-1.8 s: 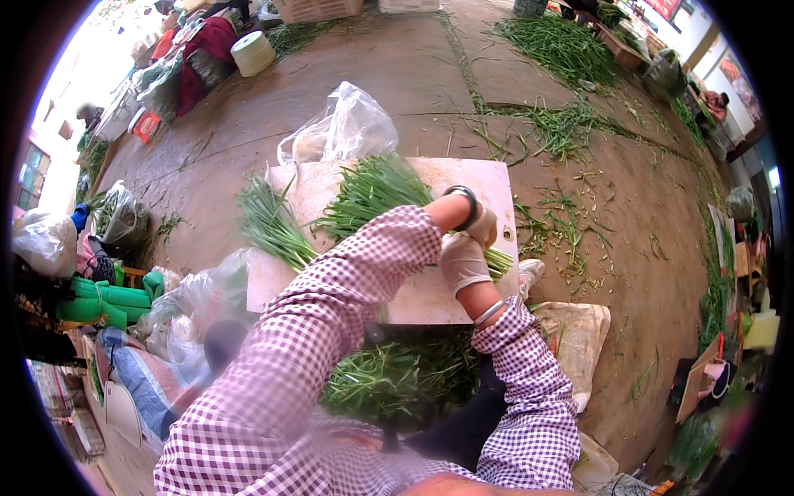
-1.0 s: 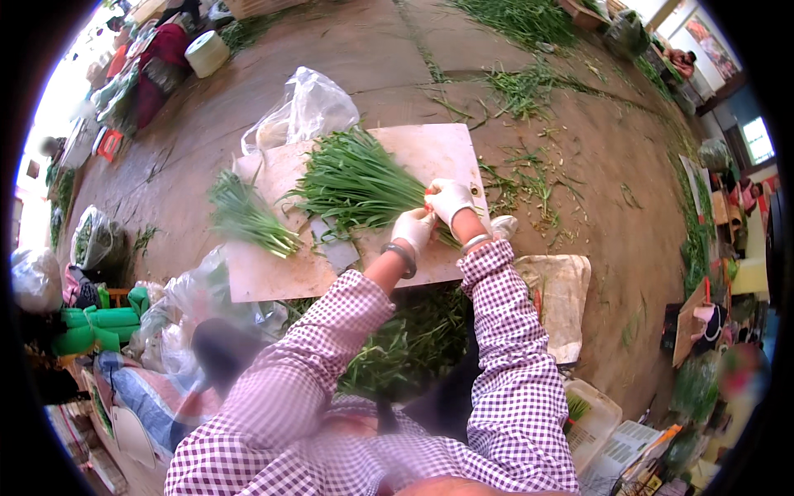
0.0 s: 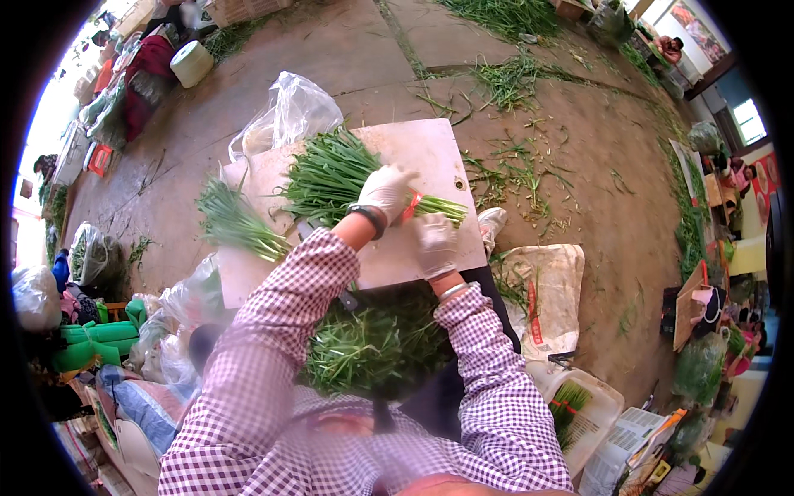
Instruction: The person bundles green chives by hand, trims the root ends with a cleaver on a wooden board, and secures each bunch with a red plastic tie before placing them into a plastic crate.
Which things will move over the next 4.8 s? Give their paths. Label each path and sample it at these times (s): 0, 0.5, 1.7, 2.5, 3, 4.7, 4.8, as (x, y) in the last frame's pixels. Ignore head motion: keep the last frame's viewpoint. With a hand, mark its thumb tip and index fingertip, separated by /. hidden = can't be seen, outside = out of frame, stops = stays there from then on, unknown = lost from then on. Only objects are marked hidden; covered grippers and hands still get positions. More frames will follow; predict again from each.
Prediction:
cleaver with black handle: (310, 236) (310, 236) (283, 270) (454, 284) (536, 265) (493, 215) (495, 215)
red plastic tie: (412, 206) (414, 200) (412, 208) (412, 208) hidden (396, 197) (399, 201)
left hand: (406, 182)/(410, 181) (413, 210)/(409, 211) (326, 309)/(315, 284) (366, 266)/(364, 226) (419, 224)/(443, 191) (405, 217)/(415, 178) (410, 222)/(417, 183)
right hand: (414, 224)/(416, 222) (415, 189)/(420, 188) (344, 289)/(347, 267) (438, 316)/(444, 320) (465, 295)/(471, 294) (431, 230)/(435, 223) (428, 229)/(437, 223)

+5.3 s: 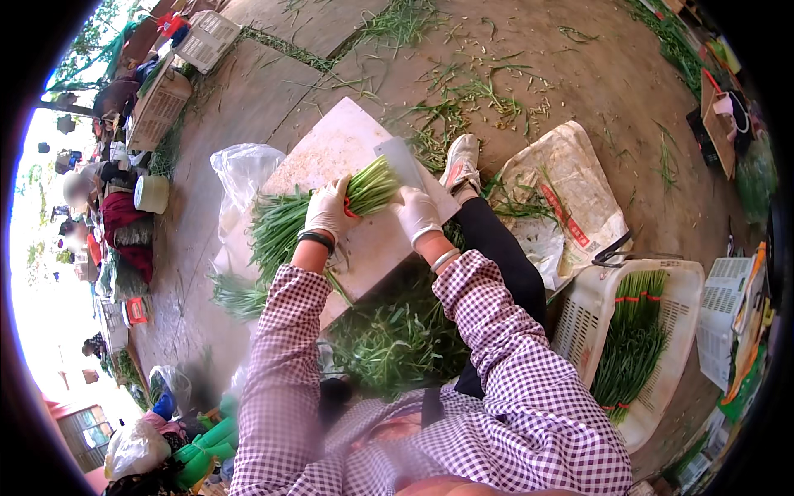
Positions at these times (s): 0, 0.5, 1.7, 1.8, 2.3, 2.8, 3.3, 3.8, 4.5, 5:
large bunch of green chives: (313, 211) (312, 217) (312, 221) (313, 222) (312, 227) (313, 227) (311, 225) (312, 225) (309, 225) (302, 232)
cleaver with black handle: (402, 167) (395, 168) (397, 171) (397, 171) (405, 199) (401, 201) (403, 204) (399, 200) (389, 188) (420, 140)
left hand: (361, 214)/(349, 176) (360, 218)/(350, 180) (390, 208)/(368, 172) (390, 212)/(368, 181) (386, 203)/(372, 185) (384, 203)/(372, 185) (380, 207)/(371, 185) (383, 204)/(375, 184) (379, 210)/(371, 186) (362, 231)/(330, 186)
right hand: (392, 206)/(400, 197) (392, 205)/(400, 196) (427, 200)/(427, 184) (431, 196)/(431, 183) (435, 234)/(435, 228) (431, 249)/(433, 243) (424, 251)/(426, 242) (413, 221)/(415, 219) (402, 215)/(405, 215) (438, 157)/(446, 158)

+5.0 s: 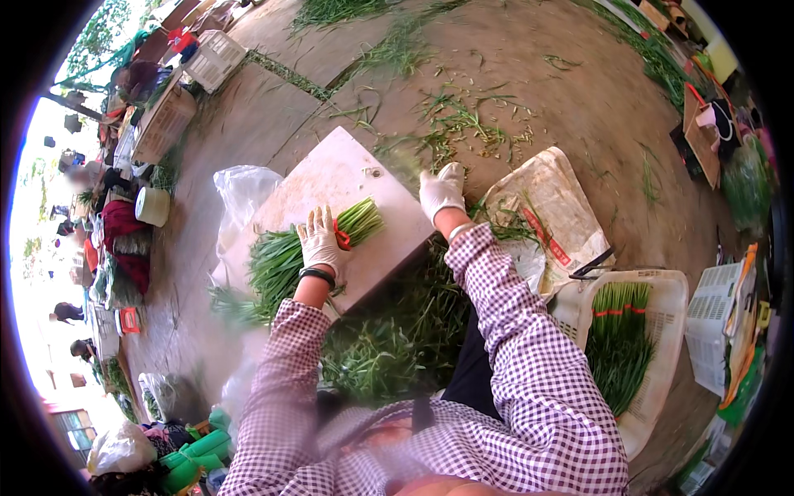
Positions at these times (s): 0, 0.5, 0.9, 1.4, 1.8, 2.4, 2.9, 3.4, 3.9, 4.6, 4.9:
large bunch of green chives: (298, 248) (294, 252) (269, 286) (283, 364) (311, 409) (326, 404) (341, 390) (344, 406) (321, 384) (329, 361) (339, 358)
cleaver with black handle: (409, 167) (389, 189) (380, 189) (384, 195) stops
red plastic tie: (341, 236) (323, 238) (302, 267) (263, 388) (317, 421) (321, 408) (342, 406) (327, 425) (370, 416) (385, 400) (388, 399)
left hand: (353, 248)/(326, 206) (331, 248)/(318, 219) (311, 276)/(289, 242) (310, 400)/(271, 346) (343, 427)/(313, 374) (343, 410)/(319, 383) (363, 407)/(330, 381) (363, 426)/(334, 397) (355, 420)/(336, 416) (327, 373)/(340, 354) (319, 371)/(345, 356)
right hand: (424, 182)/(431, 183) (408, 219)/(405, 194) (377, 211)/(375, 202) (322, 375)/(285, 280) (279, 412)/(252, 332) (285, 444)/(245, 420) (285, 369)/(288, 356) (313, 395)/(310, 385) (355, 374)/(345, 382) (343, 386)/(335, 351) (352, 368)/(348, 337)

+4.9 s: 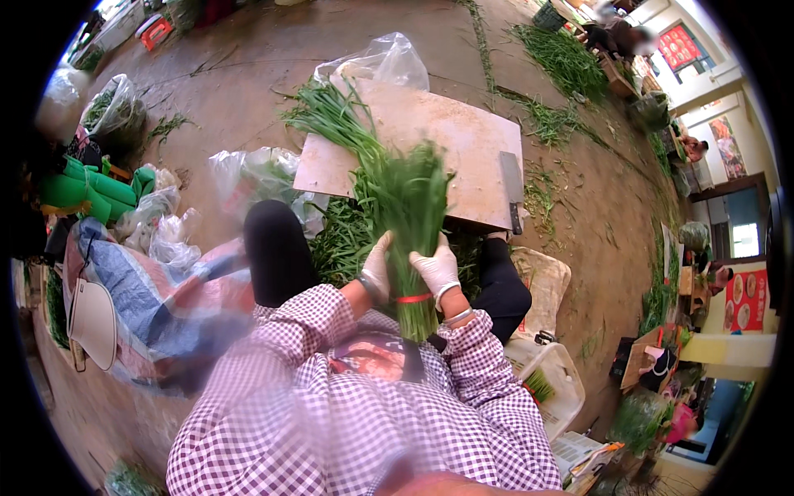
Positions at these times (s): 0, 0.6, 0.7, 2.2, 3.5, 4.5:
red plastic tie: (413, 299) (408, 299) (409, 292) (410, 297) (399, 303) (392, 309)
left hand: (389, 228)/(415, 239) (400, 230)/(412, 237) (390, 228)/(405, 230) (397, 238)/(408, 243) (402, 240)/(403, 239) (410, 248)/(411, 243)
right hand: (412, 252)/(429, 229) (412, 247)/(429, 234) (426, 236)/(436, 226) (411, 233)/(406, 224) (454, 214)/(453, 216) (484, 178)/(489, 174)

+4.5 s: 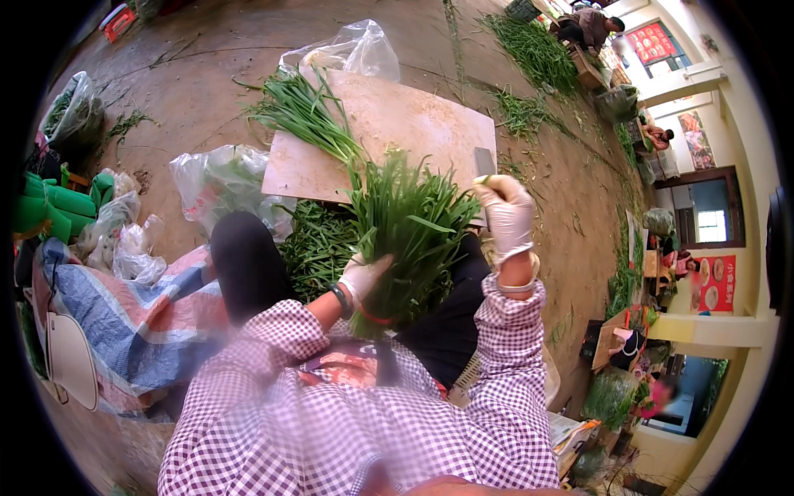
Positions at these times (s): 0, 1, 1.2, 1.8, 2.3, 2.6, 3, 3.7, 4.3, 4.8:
large bunch of green chives: (402, 242) (391, 242) (387, 240) (385, 240) (385, 238) (385, 238) (385, 238) (388, 239) (390, 233) (369, 231)
left hand: (392, 255)/(391, 249) (388, 252)/(387, 246) (377, 243)/(375, 248) (379, 246)/(375, 248) (378, 246)/(381, 248) (380, 248)/(380, 250) (380, 249)/(379, 251) (376, 248)/(372, 253) (364, 236)/(376, 239) (371, 232)/(373, 236)
right hand: (474, 187)/(479, 184) (402, 226)/(397, 220) (434, 217)/(439, 217) (416, 211)/(425, 198) (417, 211)/(421, 200) (419, 209)/(423, 197) (422, 208)/(423, 198) (476, 209)/(479, 210) (418, 231)/(421, 220) (372, 289)/(407, 242)

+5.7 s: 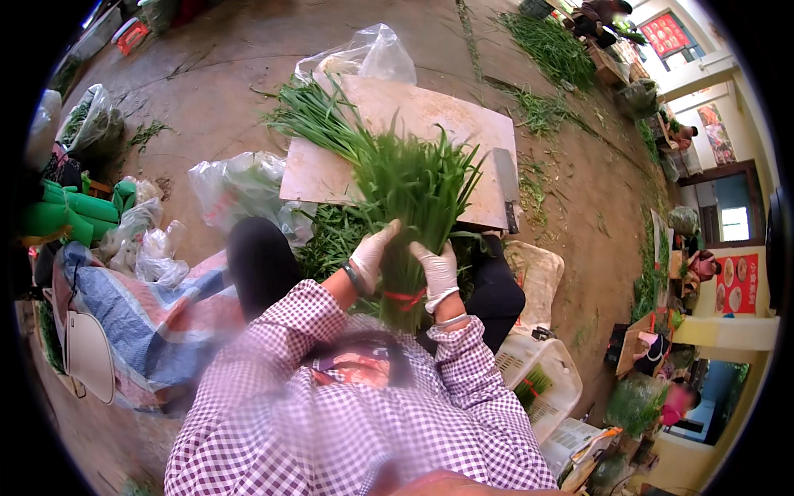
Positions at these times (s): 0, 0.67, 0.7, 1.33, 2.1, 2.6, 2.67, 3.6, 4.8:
left hand: (397, 221)/(409, 228) (397, 242)/(402, 245) (399, 244)/(403, 246) (400, 250)/(409, 233) (406, 249)/(409, 233) (407, 251)/(408, 231) (406, 251)/(406, 231) (406, 252)/(409, 230) (404, 251)/(399, 233)
right hand: (411, 247)/(420, 231) (401, 243)/(415, 229) (403, 240)/(417, 228) (421, 228)/(416, 216) (405, 237)/(403, 221) (403, 242)/(414, 206) (407, 241)/(417, 208) (425, 231)/(426, 223) (432, 232)/(433, 234)

